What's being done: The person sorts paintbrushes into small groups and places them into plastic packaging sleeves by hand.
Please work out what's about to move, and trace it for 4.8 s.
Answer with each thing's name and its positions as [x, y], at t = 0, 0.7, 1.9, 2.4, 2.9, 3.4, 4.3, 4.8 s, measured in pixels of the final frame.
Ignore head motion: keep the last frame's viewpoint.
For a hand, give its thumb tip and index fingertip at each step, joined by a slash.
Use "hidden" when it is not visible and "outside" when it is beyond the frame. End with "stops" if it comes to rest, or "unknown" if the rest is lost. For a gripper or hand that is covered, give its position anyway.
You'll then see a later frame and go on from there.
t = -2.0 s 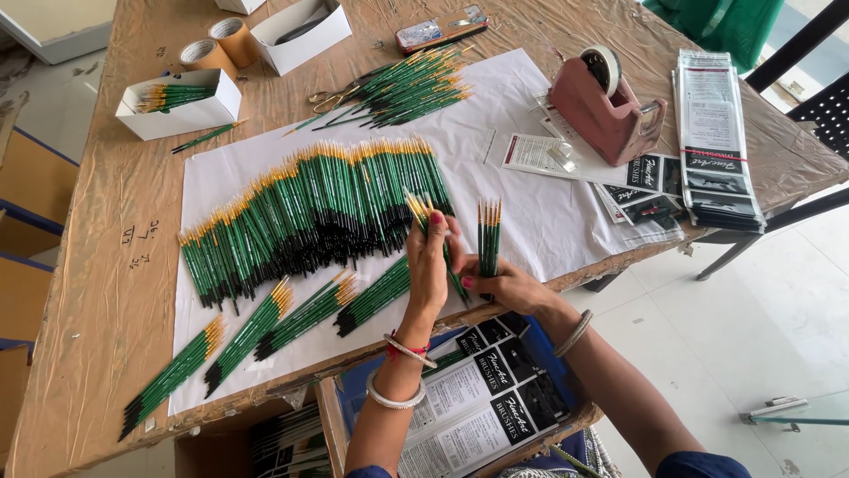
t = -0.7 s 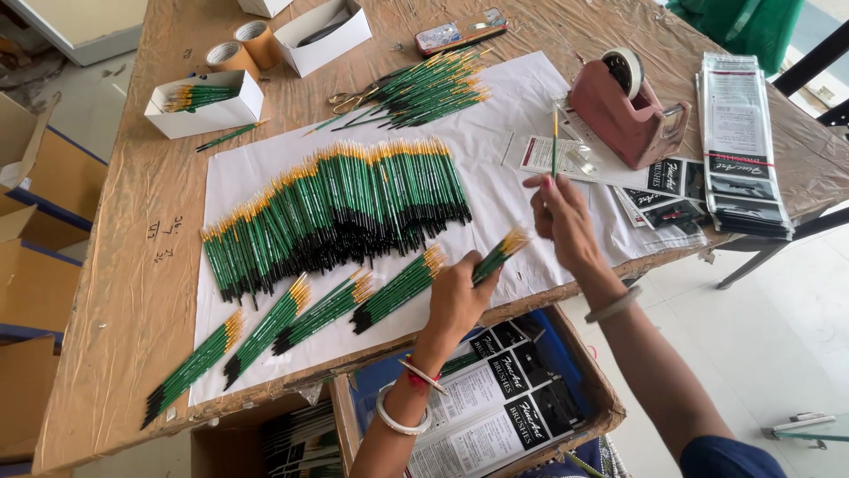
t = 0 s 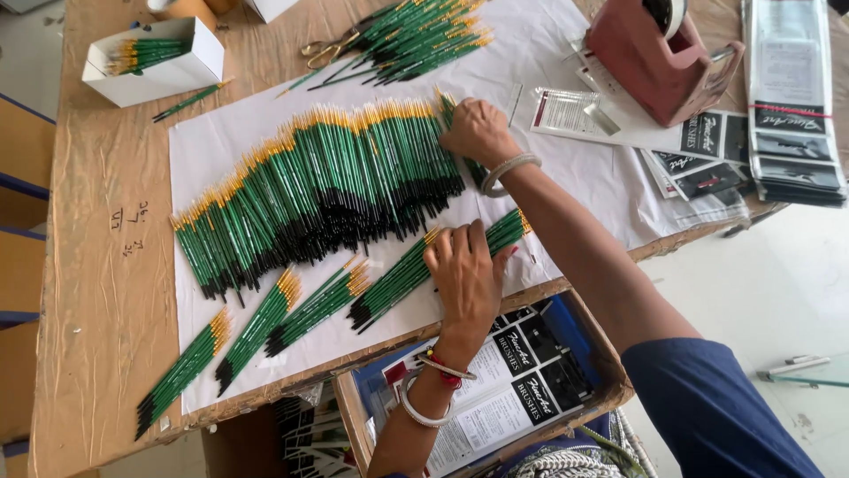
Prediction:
bunch of green paintbrushes: [488, 240] [527, 247] stops
bunch of green paintbrushes: [463, 141] [553, 227] [503, 224] [508, 224] [518, 225] stops
few green paintbrushes: hidden hidden hidden hidden hidden hidden [494, 233] [461, 200]
left hand: [514, 243]/[478, 224] [446, 236]/[448, 206] [522, 251]/[514, 233] [506, 242]/[499, 237] [498, 227]/[492, 219] [500, 229]/[495, 225] [486, 210]/[479, 194] [442, 178]/[443, 180]
right hand: [452, 130]/[467, 120] [541, 232]/[530, 230] [492, 268]/[487, 263] [493, 271]/[484, 263] [503, 274]/[491, 262] [502, 274]/[487, 260] [505, 275]/[485, 259] [508, 274]/[500, 259]

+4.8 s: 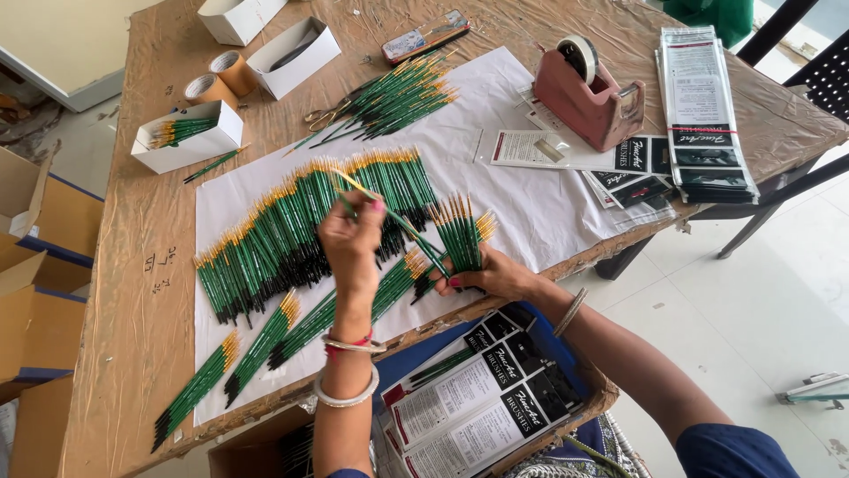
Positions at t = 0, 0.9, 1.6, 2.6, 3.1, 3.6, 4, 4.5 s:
bunch of green paintbrushes: [459, 240] [460, 230] [458, 224] [462, 231] [463, 230] [447, 230] [443, 229] [419, 286]
left hand: [378, 203]/[380, 204] [388, 61]/[391, 32] [442, 221]/[437, 219] [407, 210]/[417, 209] [412, 207]/[427, 215] [437, 210]/[441, 210] [463, 225]/[460, 222] [428, 265]/[432, 281]
right hand: [451, 281]/[444, 270] [450, 256]/[443, 263] [445, 261]/[435, 256] [448, 266]/[431, 250] [447, 266]/[427, 247] [447, 266]/[431, 251] [449, 268]/[434, 257] [448, 179]/[446, 185]

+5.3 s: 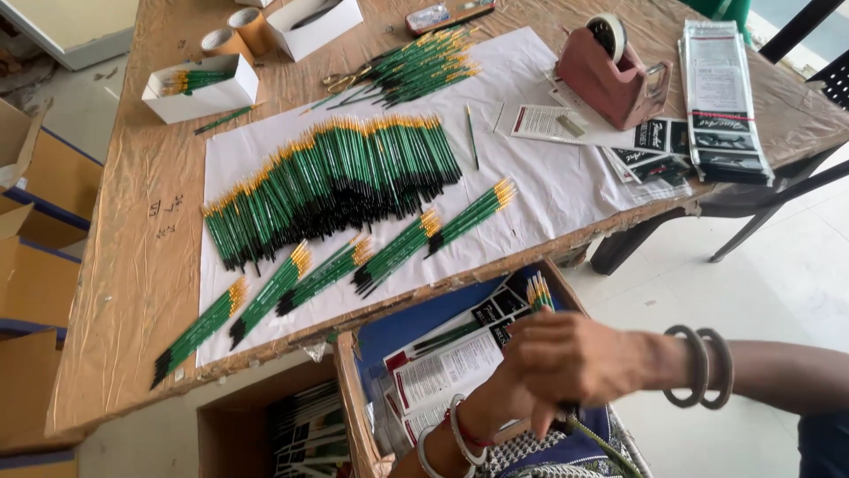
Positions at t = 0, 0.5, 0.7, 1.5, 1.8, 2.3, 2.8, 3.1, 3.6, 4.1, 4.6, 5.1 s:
bunch of green paintbrushes: [550, 339] [578, 197] [618, 179] [753, 277] [809, 306] [800, 225] [786, 227] [831, 201] [723, 162] [748, 135] [745, 162] [671, 321]
bunch of printed plastic sleeves: [723, 100] [723, 100] [723, 100] [723, 100] [723, 100] [723, 100] [723, 100] [720, 97] [721, 86] [748, 86] [703, 120] [632, 415]
blue tray with cardboard rim: [471, 365] [494, 384] [501, 398] [485, 406] stops
left hand: [551, 371]/[580, 346] outside outside [652, 233]/[654, 230] [753, 140]/[748, 119] [739, 142]/[797, 134] [737, 180]/[746, 144] [724, 157]/[731, 141] [754, 148]/[768, 75] [764, 118]/[770, 120] [695, 34]/[693, 4] [616, 472]/[635, 450]
right hand: [531, 412]/[546, 379] [551, 184]/[556, 206] [597, 159]/[596, 195] [762, 245]/[739, 288] [830, 271]/[803, 312] [791, 193]/[764, 187] [772, 194]/[777, 216] [807, 170]/[818, 158] [724, 158]/[736, 166] [720, 157]/[728, 158] [767, 166]/[766, 173] [671, 320]/[595, 332]

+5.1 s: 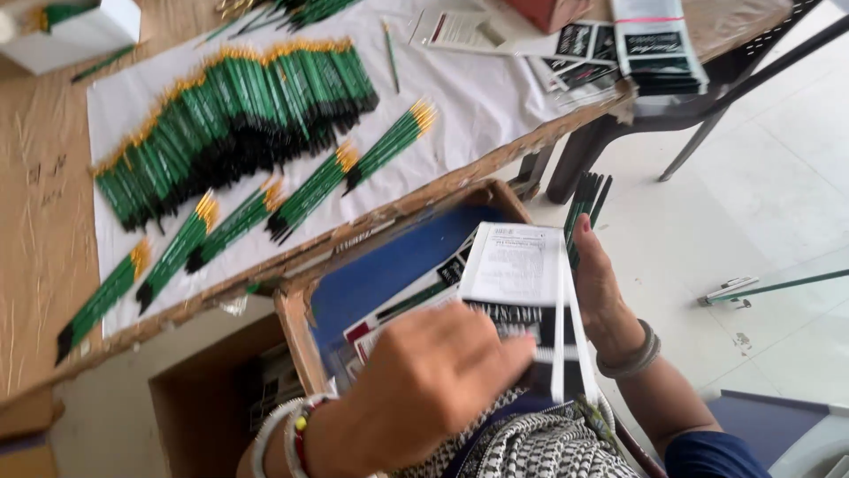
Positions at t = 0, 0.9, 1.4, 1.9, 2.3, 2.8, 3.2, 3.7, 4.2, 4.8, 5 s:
bunch of green paintbrushes: [389, 145] [389, 145] [389, 145] [389, 145] [389, 145] [389, 145] [389, 145] [389, 145] [389, 145] [448, 80] [450, 112]
bunch of green paintbrushes: [584, 219] [425, 318] [419, 303] [366, 306] [353, 330] hidden hidden hidden hidden hidden hidden
bunch of printed plastic sleeves: [517, 299] [348, 399] [359, 441] [394, 447] outside [264, 421] [154, 443] [280, 359] [377, 371] [346, 354] [324, 318]
left hand: [503, 352]/[518, 330] [378, 334]/[348, 306] [407, 371]/[395, 347] [403, 353]/[396, 343] [365, 351]/[357, 344] [336, 363]/[318, 372] [227, 395]/[209, 373] [401, 383]/[373, 358] [427, 400]/[421, 387] [411, 373]/[407, 367] [389, 333]/[371, 304]
right hand: [582, 218]/[518, 242] [390, 341]/[386, 331] [381, 314]/[402, 314] [320, 328]/[354, 324] [322, 373]/[308, 309] [397, 354]/[387, 318] [439, 336]/[414, 310] [381, 339]/[404, 341] [381, 162]/[359, 129] [392, 125]/[420, 111] [420, 113]/[441, 146]

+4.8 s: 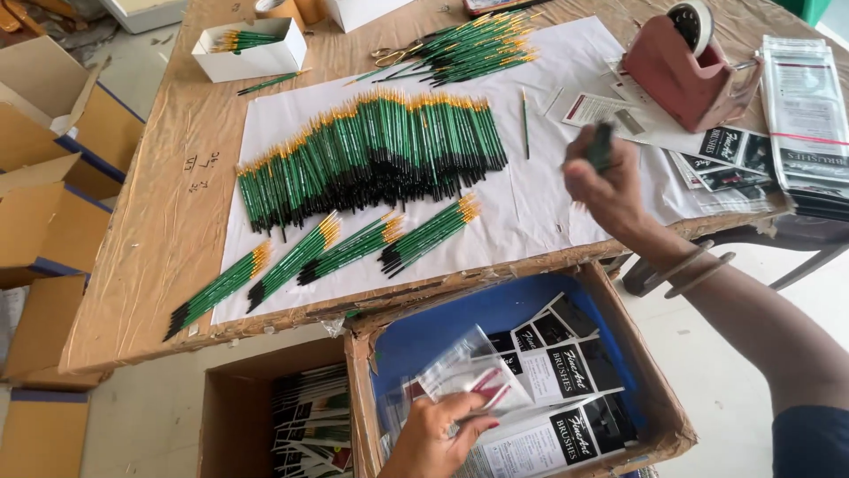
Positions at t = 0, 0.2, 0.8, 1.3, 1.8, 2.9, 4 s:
bunch of green paintbrushes: [596, 157] [595, 183] [497, 320] hidden hidden hidden hidden
bunch of printed plastic sleeves: [471, 378] [464, 338] [461, 306] [446, 325] [403, 351] [466, 358] [459, 357]
printed plastic sleeve: hidden hidden hidden [504, 346] [513, 383] stops
left hand: [494, 421]/[489, 414] [482, 374]/[471, 341] [484, 342]/[469, 341] [482, 359]/[454, 368] [462, 385]/[448, 340] [484, 402]/[478, 397] [468, 366]/[455, 353]
right hand: [536, 184]/[559, 177] [568, 179]/[573, 211] [492, 276]/[451, 270] [503, 376]/[509, 330] [493, 361]/[487, 324] [445, 238]/[434, 235] [498, 368]/[459, 290]

